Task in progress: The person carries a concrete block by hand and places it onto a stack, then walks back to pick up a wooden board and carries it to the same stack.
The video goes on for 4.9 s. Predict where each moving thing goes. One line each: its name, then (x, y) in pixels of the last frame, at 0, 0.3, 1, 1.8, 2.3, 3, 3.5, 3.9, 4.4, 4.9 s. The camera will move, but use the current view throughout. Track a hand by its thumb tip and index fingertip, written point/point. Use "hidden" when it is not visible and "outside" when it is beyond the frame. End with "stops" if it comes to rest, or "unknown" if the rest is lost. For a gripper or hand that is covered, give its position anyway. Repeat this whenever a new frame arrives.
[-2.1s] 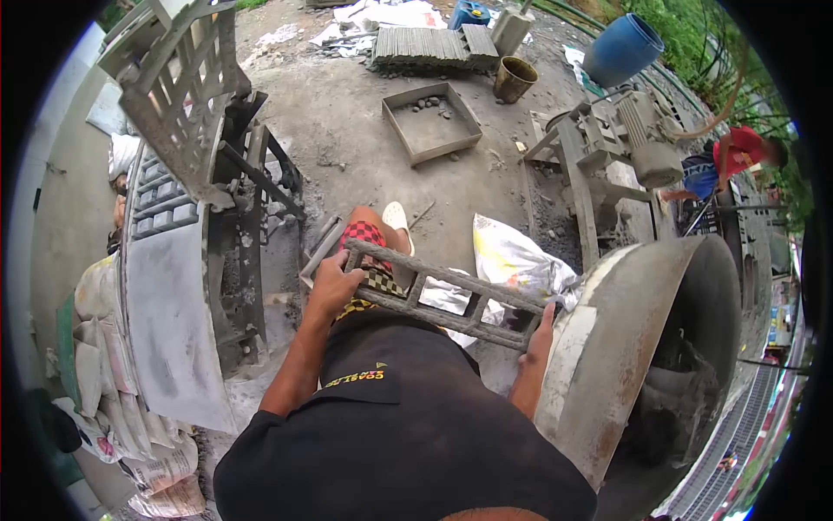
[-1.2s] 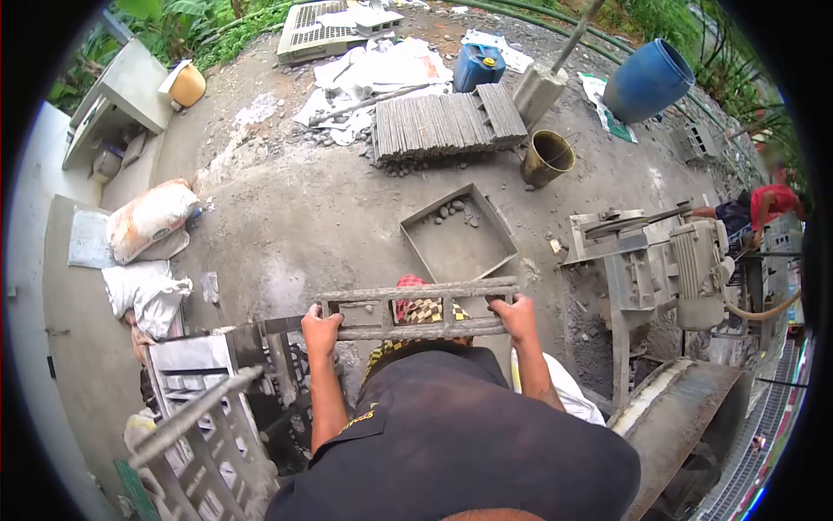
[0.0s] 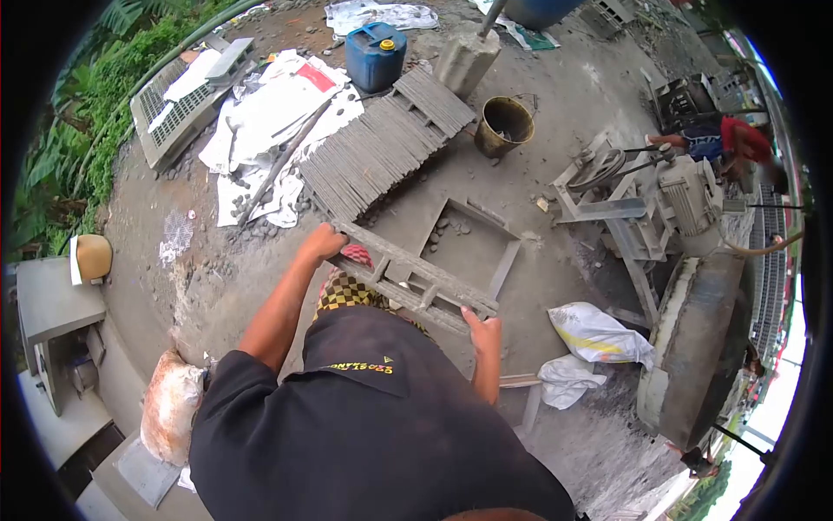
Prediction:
bundle of gray ladder-shaped block pallets: (414, 276) (422, 236) (410, 115) (422, 112) (422, 112) hidden hidden hidden hidden hidden
left hand: (347, 241)/(338, 240) (367, 199)/(362, 200) (382, 94)/(384, 95) (356, 187)/(351, 178) (428, 180)/(430, 177) (524, 304)/(523, 303) (619, 348)/(618, 344) (635, 381)/(635, 378) (624, 436)/(623, 433) (608, 463)/(607, 460)
right hand: (466, 308)/(472, 303) (464, 276)/(473, 270) (433, 141)/(448, 140) (446, 256)/(451, 262) (478, 361)/(481, 361) (470, 421)/(462, 415) (594, 456)/(592, 453) (559, 473)/(556, 469) (568, 493)/(563, 491) (602, 520)/(600, 519)

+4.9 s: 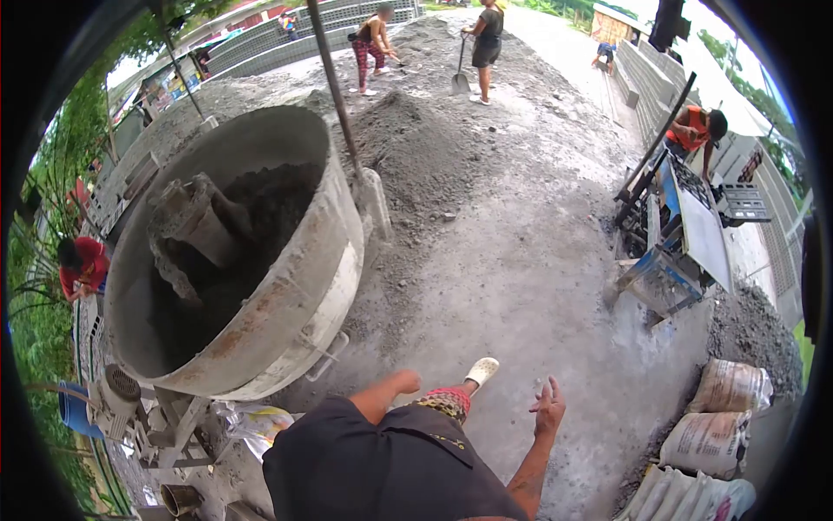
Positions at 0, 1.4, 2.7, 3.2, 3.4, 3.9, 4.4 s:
left hand: (415, 386)/(413, 386) (699, 344)/(697, 346) (737, 254)/(735, 254) (729, 245)/(728, 246) (726, 232)/(725, 232) (727, 192)/(726, 192) (727, 210)/(725, 210)
right hand: (547, 386)/(552, 377) (713, 396)/(712, 397) (753, 314)/(751, 317) (756, 252)/(756, 253) (754, 229)/(754, 229) (749, 254)/(748, 254) (758, 228)/(758, 228)

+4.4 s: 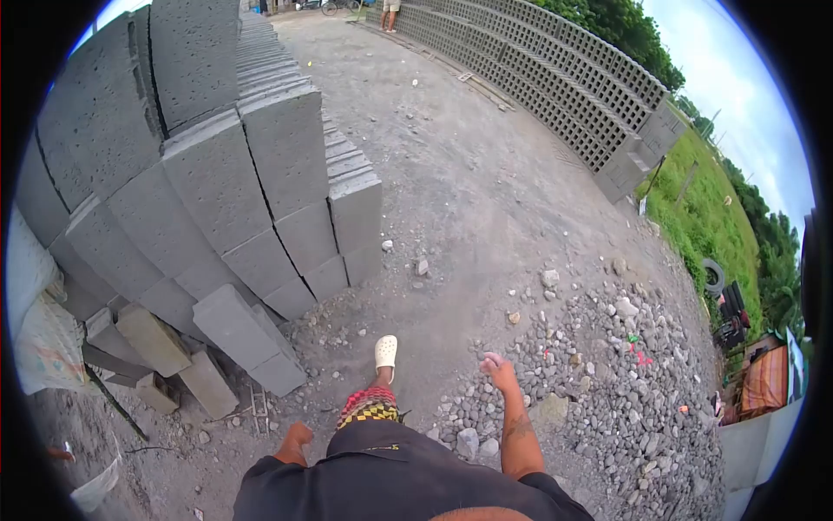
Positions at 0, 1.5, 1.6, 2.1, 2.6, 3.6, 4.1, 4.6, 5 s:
left hand: (308, 432)/(304, 429) (442, 117)/(441, 118) (445, 101)/(443, 102) (444, 103)/(443, 106) (433, 64)/(431, 66) (427, 51)/(426, 53) (420, 32)/(418, 33) (432, 34)/(431, 35) (452, 14)/(451, 15)
right hand: (488, 360)/(485, 356) (523, 142)/(521, 145) (525, 146)/(520, 148) (504, 97)/(502, 99) (480, 68)/(480, 71) (456, 40)/(456, 42) (463, 46)/(462, 47) (463, 28)/(463, 30) (470, 20)/(470, 23)

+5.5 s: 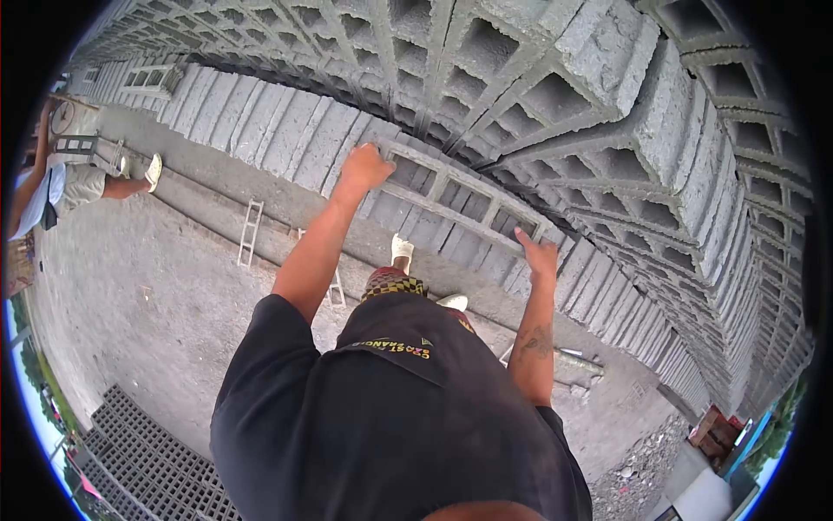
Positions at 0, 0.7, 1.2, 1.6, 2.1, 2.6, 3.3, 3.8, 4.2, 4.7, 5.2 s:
bundle of gray ladder-shaped block pallets: (461, 195) (451, 201) (445, 214) (446, 218) (497, 385) (497, 494) outside outside outside outside outside
left hand: (394, 167)/(373, 160) (378, 168)/(363, 160) (372, 196)/(367, 174) (368, 186)/(365, 169) (477, 338)/(468, 324) (517, 468)/(520, 456) (542, 509)/(547, 500) outside outside outside outside
right hand: (520, 231)/(530, 240) (513, 240)/(525, 251) (507, 263)/(517, 256) (507, 261)/(520, 253) (510, 422)/(516, 410) (480, 520)/(474, 513) outside outside outside outside outside

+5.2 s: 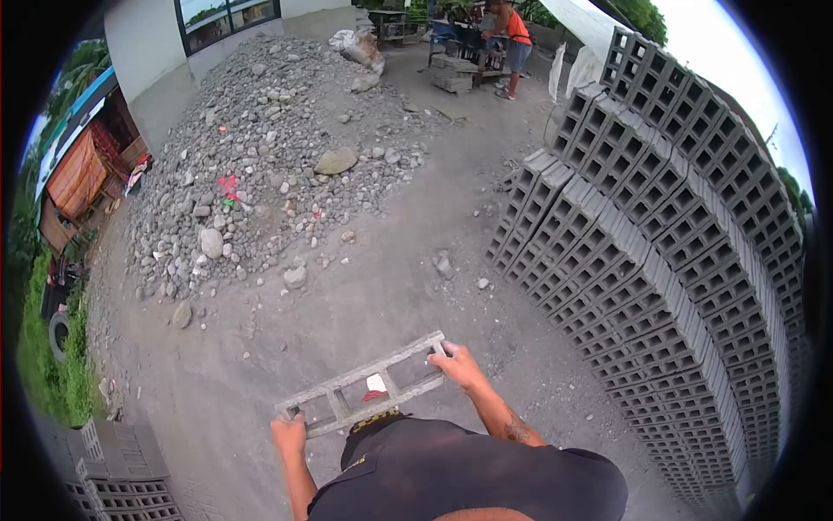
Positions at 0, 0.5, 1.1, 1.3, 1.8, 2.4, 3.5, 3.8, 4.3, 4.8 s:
bundle of gray ladder-shaped block pallets: (364, 387) (414, 189) (424, 104) (435, 83) (455, 63) (445, 48) (403, 22) (400, 19) (401, 15) (406, 12)
left hand: (299, 410)/(297, 414) (362, 192)/(357, 197) (390, 113)/(388, 115) (405, 86)/(403, 87) (431, 65)/(429, 66) (426, 51)/(425, 53) (391, 24)/(390, 26) (387, 20)/(385, 22) (390, 17)/(389, 19) (396, 12)/(393, 14)
right hand: (430, 353)/(433, 345) (470, 191)/(468, 192) (458, 96)/(457, 100) (466, 81)/(466, 84) (480, 60)/(480, 64) (462, 44)/(462, 47) (414, 18)/(413, 22) (413, 15)/(412, 18) (413, 10)/(413, 13) (416, 10)/(416, 12)

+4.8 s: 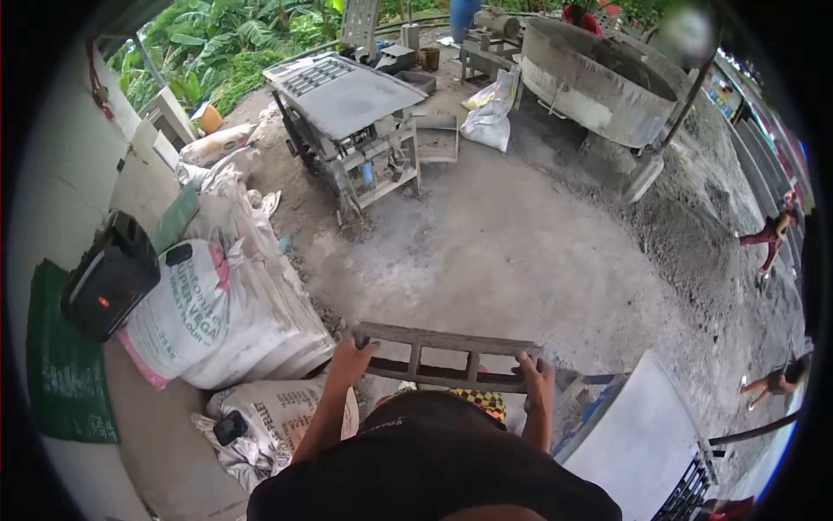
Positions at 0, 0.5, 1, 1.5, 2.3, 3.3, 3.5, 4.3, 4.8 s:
bundle of gray ladder-shaped block pallets: (445, 357) (507, 183) (504, 102) (491, 64) (432, 37) (382, 29) (381, 33) (370, 35) (375, 51)
left hand: (373, 345)/(359, 347) (454, 178)/(447, 183) (469, 98)/(463, 103) (463, 62)/(459, 67) (409, 43)/(407, 47) (366, 39)/(365, 42) (363, 42)/(361, 45) (353, 37)/(352, 39) (365, 49)/(365, 51)
right hand: (524, 354)/(520, 359) (555, 183)/(559, 188) (538, 101)/(542, 107) (521, 63)/(521, 65) (453, 29)/(454, 32) (396, 18)/(397, 20) (394, 23)/(396, 26) (378, 31)/(382, 35) (384, 51)/(389, 54)

